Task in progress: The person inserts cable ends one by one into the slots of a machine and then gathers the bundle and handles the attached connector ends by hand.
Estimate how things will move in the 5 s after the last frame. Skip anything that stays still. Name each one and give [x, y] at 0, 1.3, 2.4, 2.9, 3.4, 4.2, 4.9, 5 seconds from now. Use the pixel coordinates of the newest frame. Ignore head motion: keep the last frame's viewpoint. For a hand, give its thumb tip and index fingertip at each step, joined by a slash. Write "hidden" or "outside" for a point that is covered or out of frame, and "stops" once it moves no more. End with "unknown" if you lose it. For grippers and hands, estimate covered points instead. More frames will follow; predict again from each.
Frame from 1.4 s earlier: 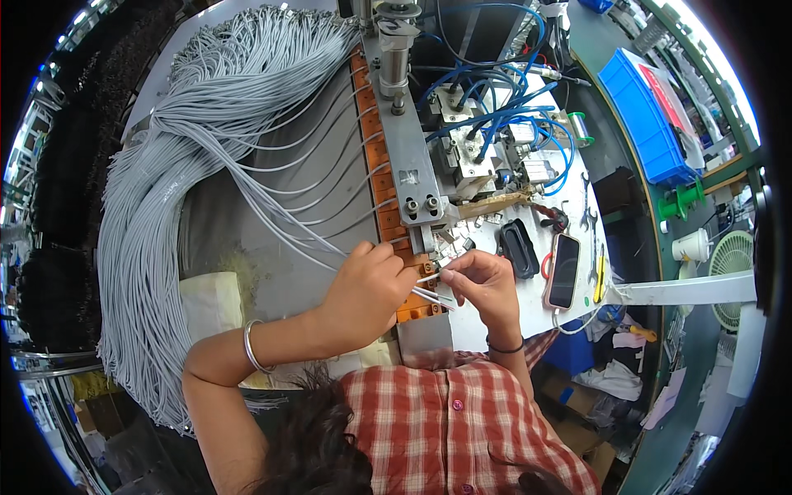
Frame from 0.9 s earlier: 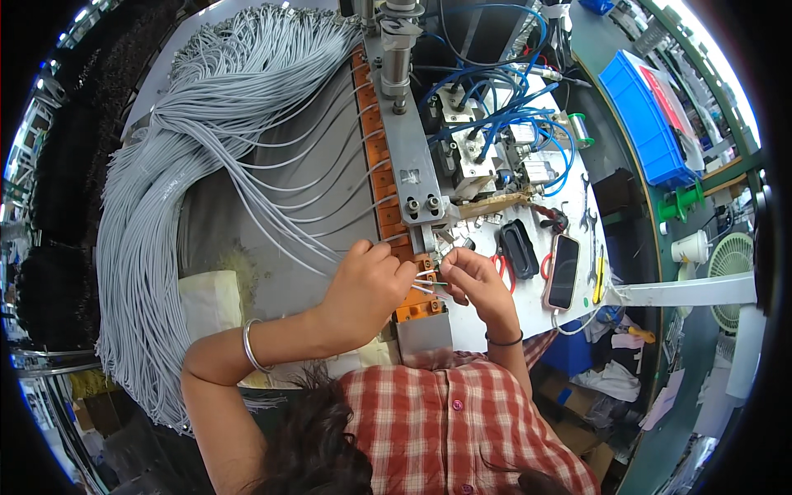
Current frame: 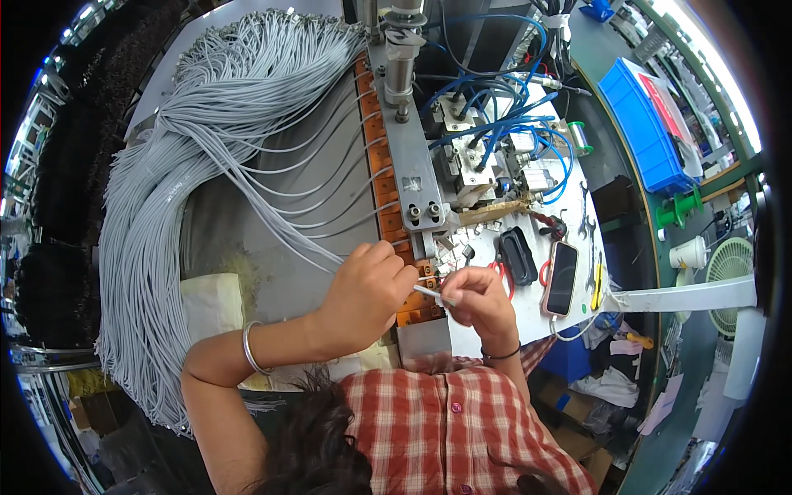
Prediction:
grey cable: [309, 261] [311, 269] [311, 263] [316, 254] [315, 270] [325, 267] stops
left hand: [396, 292]/[399, 288] [398, 297]/[403, 292] [403, 291]/[406, 289] [401, 285]/[399, 283] [397, 293]/[405, 288] [189, 61]/[179, 69] [111, 239]/[114, 250] [114, 246]/[114, 260]
right hand: [449, 284]/[443, 284] [447, 288]/[448, 288] [448, 274]/[447, 269] [442, 292]/[437, 287] [445, 269]/[446, 274] [409, 331]/[410, 327] [375, 355]/[372, 347] [380, 352]/[378, 344]

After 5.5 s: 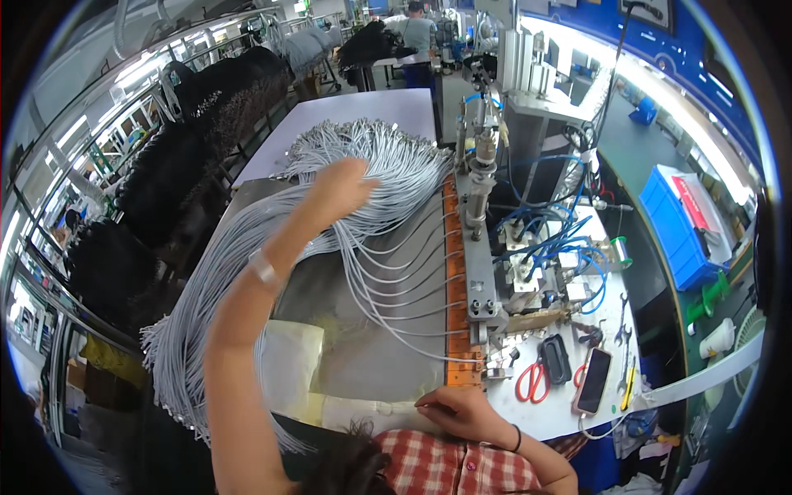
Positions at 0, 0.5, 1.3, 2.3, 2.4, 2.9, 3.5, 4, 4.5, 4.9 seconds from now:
bundle of grey cables with metal connectors: [402, 196] [418, 180] [405, 131] [492, 217] [494, 219] [492, 222] [498, 229] [497, 235] [501, 237] [505, 243]
left hand: [374, 187]/[361, 173] [437, 189]/[430, 179] [409, 100]/[412, 104] [495, 262]/[492, 257] [495, 264]/[493, 257] [497, 265]/[496, 257] [499, 271]/[498, 262] [498, 279]/[498, 265] [497, 280]/[503, 265] [497, 286]/[508, 270]
right hand: [426, 413]/[424, 405] [430, 415]/[428, 409] [432, 406]/[429, 401] [554, 267]/[555, 260] [554, 270]/[556, 265] [554, 276]/[554, 269] [553, 275]/[551, 271] [546, 264]/[544, 273] [550, 268]/[550, 292] [546, 264]/[552, 279]

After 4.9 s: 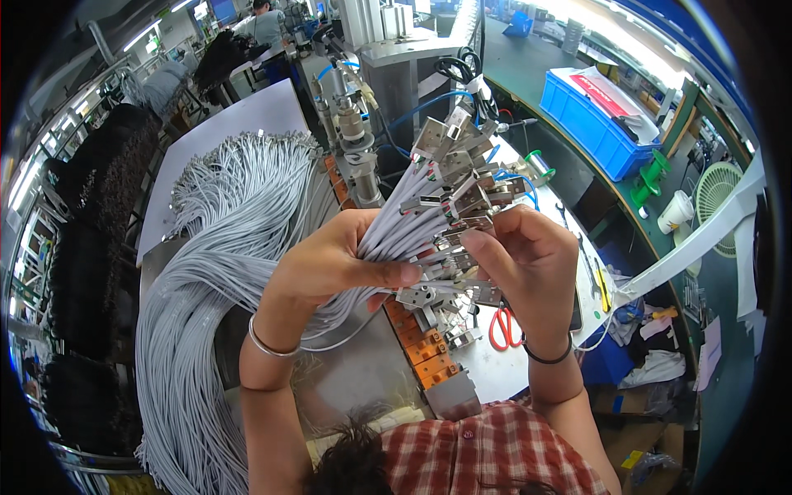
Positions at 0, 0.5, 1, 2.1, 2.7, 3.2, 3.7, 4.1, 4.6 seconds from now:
bundle of grey cables with metal connectors: [411, 219] [415, 222] [423, 227] [277, 207] stops
left hand: [420, 280]/[427, 251] [419, 248]/[432, 235] [426, 256]/[437, 241] [271, 125]/[250, 109] unknown
right hand: [469, 229]/[483, 242] [467, 239]/[481, 250] [491, 217]/[494, 229] [449, 345]/[445, 337] [408, 422]/[397, 413] [422, 424]/[414, 416] [410, 419]/[402, 411] [421, 421]/[411, 413] [613, 283]/[470, 321]

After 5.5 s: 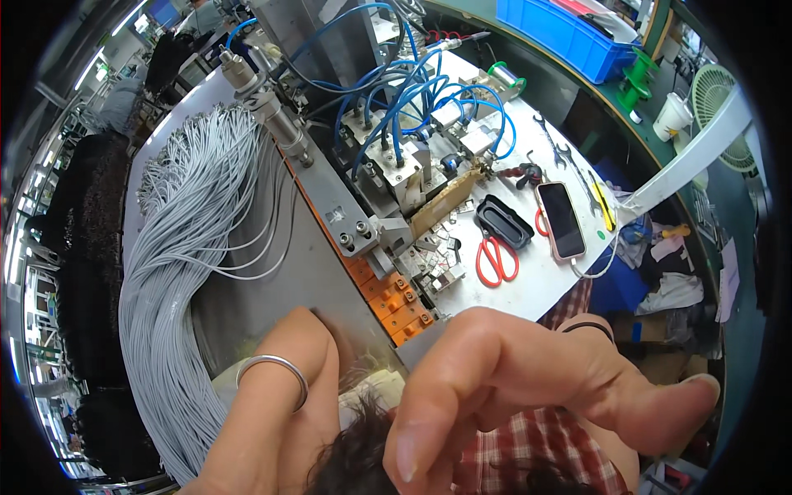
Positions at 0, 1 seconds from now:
right hand: [143, 382]/[211, 377] [585, 312]/[382, 395]

